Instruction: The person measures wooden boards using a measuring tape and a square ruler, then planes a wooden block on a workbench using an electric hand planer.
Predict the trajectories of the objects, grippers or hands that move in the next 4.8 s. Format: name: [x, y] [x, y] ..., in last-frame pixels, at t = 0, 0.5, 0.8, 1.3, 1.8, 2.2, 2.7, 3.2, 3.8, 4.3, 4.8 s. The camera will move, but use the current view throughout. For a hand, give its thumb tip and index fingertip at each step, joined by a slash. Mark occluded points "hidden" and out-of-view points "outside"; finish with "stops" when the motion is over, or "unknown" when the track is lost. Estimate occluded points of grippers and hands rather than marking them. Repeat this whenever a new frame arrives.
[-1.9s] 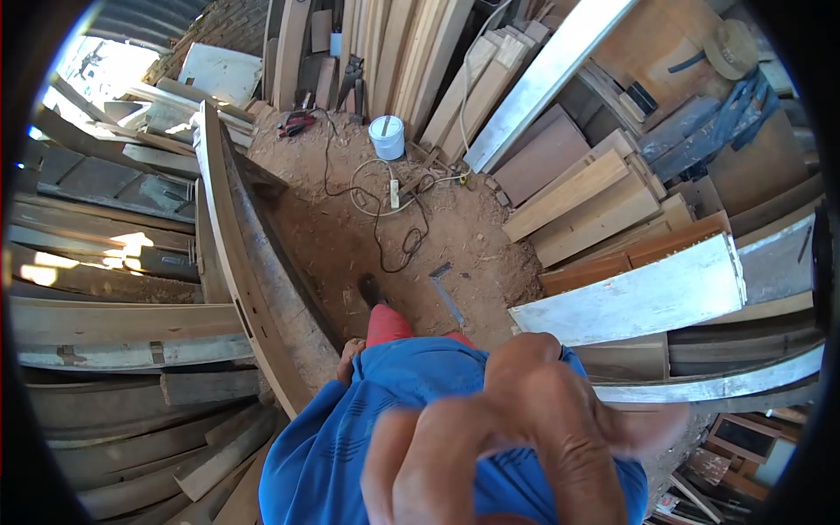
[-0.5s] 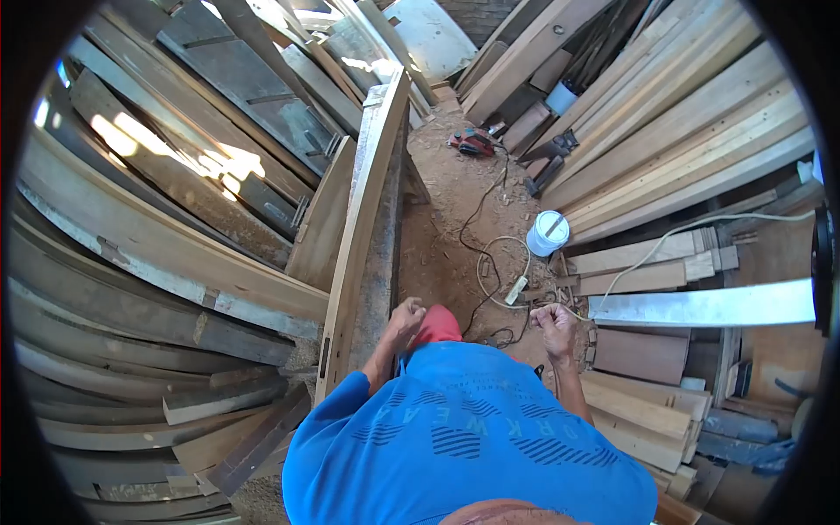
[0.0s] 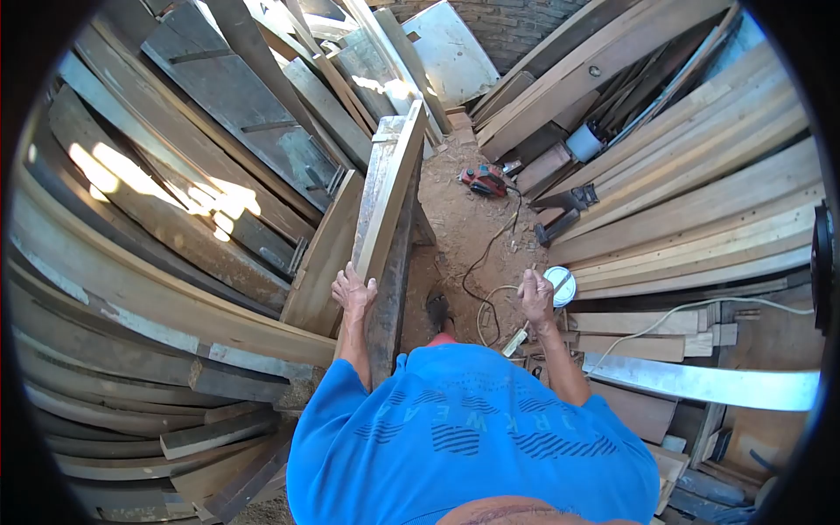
red electric hand planer: [484, 180] [484, 180] [484, 180] [484, 180] [484, 180] [481, 185] [467, 204] [467, 232] [439, 265] [426, 363] outside
left hand: [371, 283]/[346, 263] [379, 250]/[359, 234] [382, 238]/[361, 225] [394, 207]/[378, 205] [394, 212]/[381, 206] [391, 217]/[379, 210] [390, 215]/[380, 205] [390, 212]/[373, 202] [389, 359]/[371, 381] [518, 354]/[522, 351] [451, 461]/[439, 470]
right hand: [527, 271]/[522, 289] [515, 231]/[521, 235] [507, 199]/[513, 205] [511, 176]/[517, 179] [494, 185]/[496, 178] [487, 191]/[492, 190] [480, 205]/[479, 205] [472, 230]/[465, 231] [449, 260]/[442, 260] [434, 362]/[420, 372] outside

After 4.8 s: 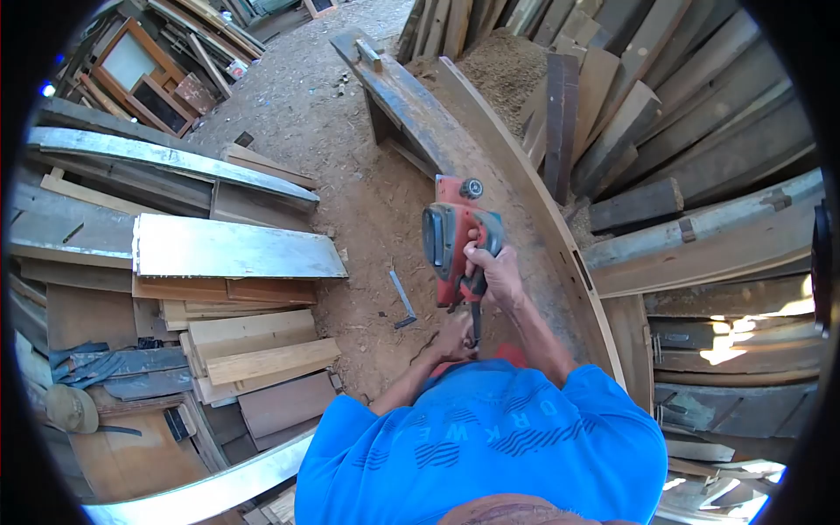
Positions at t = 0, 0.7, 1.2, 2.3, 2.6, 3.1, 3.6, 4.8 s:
red electric hand planer: [463, 239] [465, 163] [416, 85] [374, 46] [367, 39] [372, 47] [358, 33] [374, 48]
left hand: [480, 346]/[479, 324] [423, 266]/[422, 260] [388, 157]/[389, 150] [378, 74]/[368, 62] [381, 72]/[368, 65] [382, 71]/[361, 71] [383, 74]/[366, 68] [384, 76]/[369, 69]
right hand: [471, 249]/[472, 234] [459, 161]/[462, 156] [412, 82]/[415, 83] [375, 38]/[377, 47] [367, 33]/[370, 41] [372, 42]/[375, 48] [358, 26]/[359, 32] [374, 43]/[376, 50]

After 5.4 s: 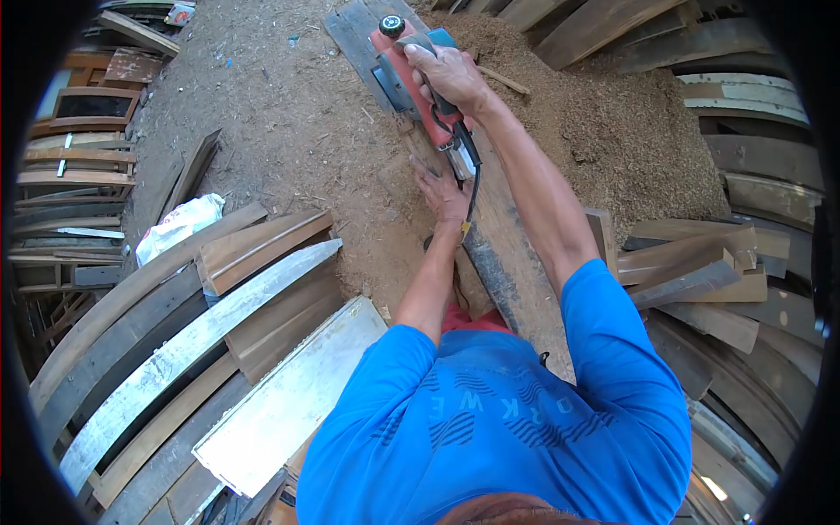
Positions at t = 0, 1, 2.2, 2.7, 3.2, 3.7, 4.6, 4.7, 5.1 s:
red electric hand planer: [415, 76] [412, 71] [410, 73] [485, 203] [440, 107] [493, 193] [413, 70] [416, 73] [495, 198]
short wooden block: [458, 155] [458, 152] [437, 109] stops
left hand: [472, 179]/[440, 149] [466, 181]/[440, 153] [419, 304]/[409, 293] [417, 299]/[409, 293] [414, 287]/[406, 280] [413, 299]/[407, 293] [407, 296]/[401, 293] [406, 297]/[400, 293] [416, 293]/[411, 290]
right hand: [409, 54]/[415, 77] [406, 52]/[419, 78] [400, 49]/[408, 75] [498, 214]/[498, 214] [438, 81]/[435, 95] [501, 200]/[498, 214] [406, 46]/[421, 77] [410, 47]/[418, 76] [507, 212]/[504, 220]

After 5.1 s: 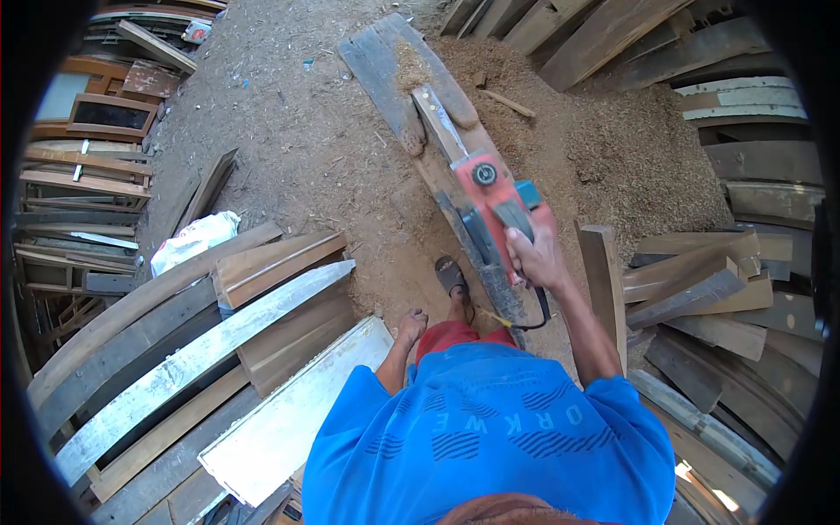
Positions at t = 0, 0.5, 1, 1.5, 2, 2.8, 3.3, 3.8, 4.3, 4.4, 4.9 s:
red electric hand planer: [499, 217] [439, 115] [507, 176] [545, 261] [545, 261] [543, 259] [543, 260] [543, 261] [542, 260] [543, 260] [552, 275]
short wooden block: [442, 133] [442, 133] [442, 133] [453, 144] [469, 217] [470, 217] [457, 215] [468, 215] [469, 215] [469, 215] [468, 191]
left hand: [427, 312]/[422, 309] [423, 310]/[417, 306] [403, 284]/[389, 277] [480, 166]/[437, 151] [446, 225]/[448, 203] [462, 241]/[438, 210] [448, 239]/[431, 214] [463, 229]/[457, 217] [479, 260]/[453, 216] [481, 269]/[467, 223] [482, 241]/[467, 201]
right hand: [510, 229]/[508, 237] [436, 96]/[438, 115] [523, 176]/[513, 188] [544, 265]/[543, 279] [546, 268]/[545, 282] [546, 268]/[544, 284] [546, 267]/[544, 285] [548, 268]/[544, 285] [547, 267]/[542, 277] [548, 268]/[541, 275] [560, 287]/[553, 295]

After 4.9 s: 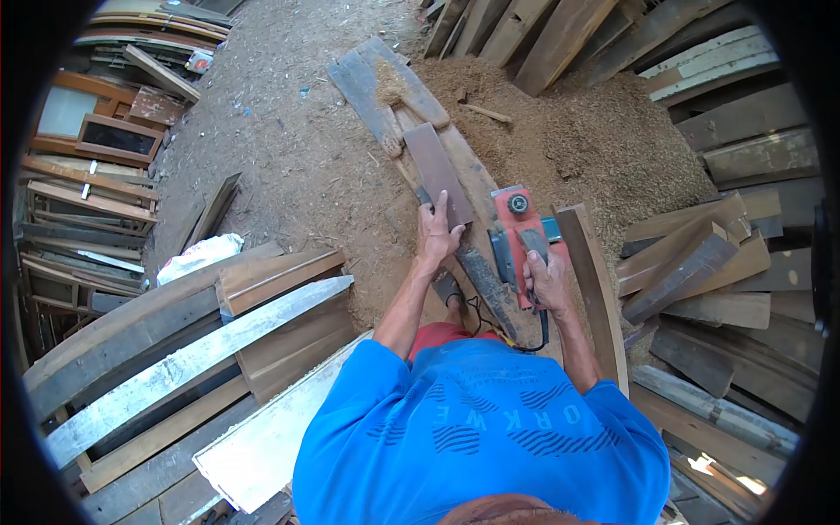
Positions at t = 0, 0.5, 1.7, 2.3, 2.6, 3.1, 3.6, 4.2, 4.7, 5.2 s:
red electric hand planer: [522, 243] [476, 248] [432, 193] [449, 233] [428, 186] [430, 189] [407, 153] [473, 250] [416, 123] [473, 231]
short wooden block: [438, 176] [410, 134] stops
left hand: [460, 228]/[442, 190] [416, 258]/[405, 249] [419, 311]/[414, 309] [415, 334]/[409, 332] [419, 312]/[414, 309] [412, 335]/[407, 333] [419, 306]/[415, 304] [410, 330]/[404, 328] [416, 312]/[411, 309] [414, 328]/[408, 326]
right hand: [530, 251]/[527, 265] [484, 264]/[485, 270] [431, 200]/[438, 196] [452, 251]/[457, 238] [421, 191]/[437, 177] [428, 195]/[436, 196] [396, 145]/[409, 147] [473, 265]/[479, 255] [408, 108]/[419, 128] [475, 250]/[481, 241]

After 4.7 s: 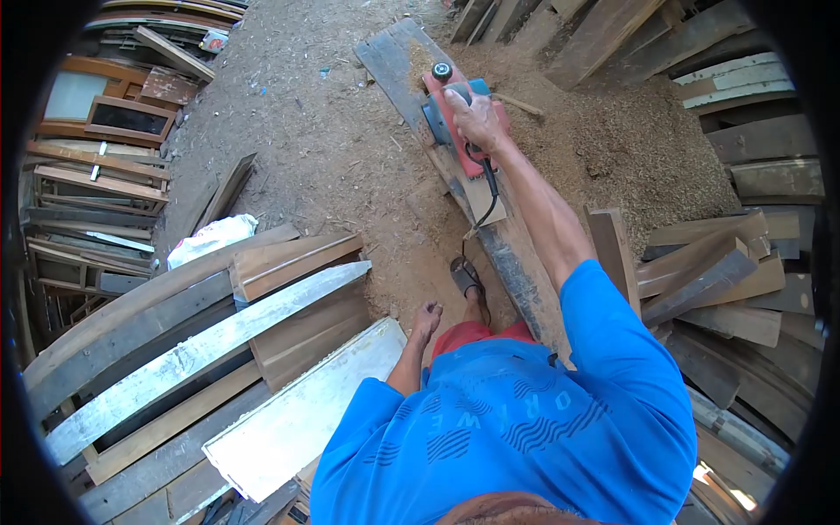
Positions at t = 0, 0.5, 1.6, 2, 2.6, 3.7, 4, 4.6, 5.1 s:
red electric hand planer: [458, 113] [511, 230] [456, 146] [473, 178] [444, 124] [463, 138] [487, 240] [452, 122] [481, 206]
left hand: [440, 306]/[434, 301] [435, 321]/[429, 318] [442, 294]/[436, 291] [435, 328]/[430, 327] [441, 296]/[435, 295] [438, 309]/[433, 306] [426, 331]/[421, 329] [438, 309]/[433, 307] [434, 304]/[429, 302]
right hand: [450, 96]/[460, 118] [514, 251]/[518, 241] [449, 136]/[457, 145] [469, 178]/[477, 180] [431, 103]/[447, 116] [454, 122]/[460, 140] [482, 247]/[493, 233] [442, 106]/[451, 116] [478, 220]/[488, 220]

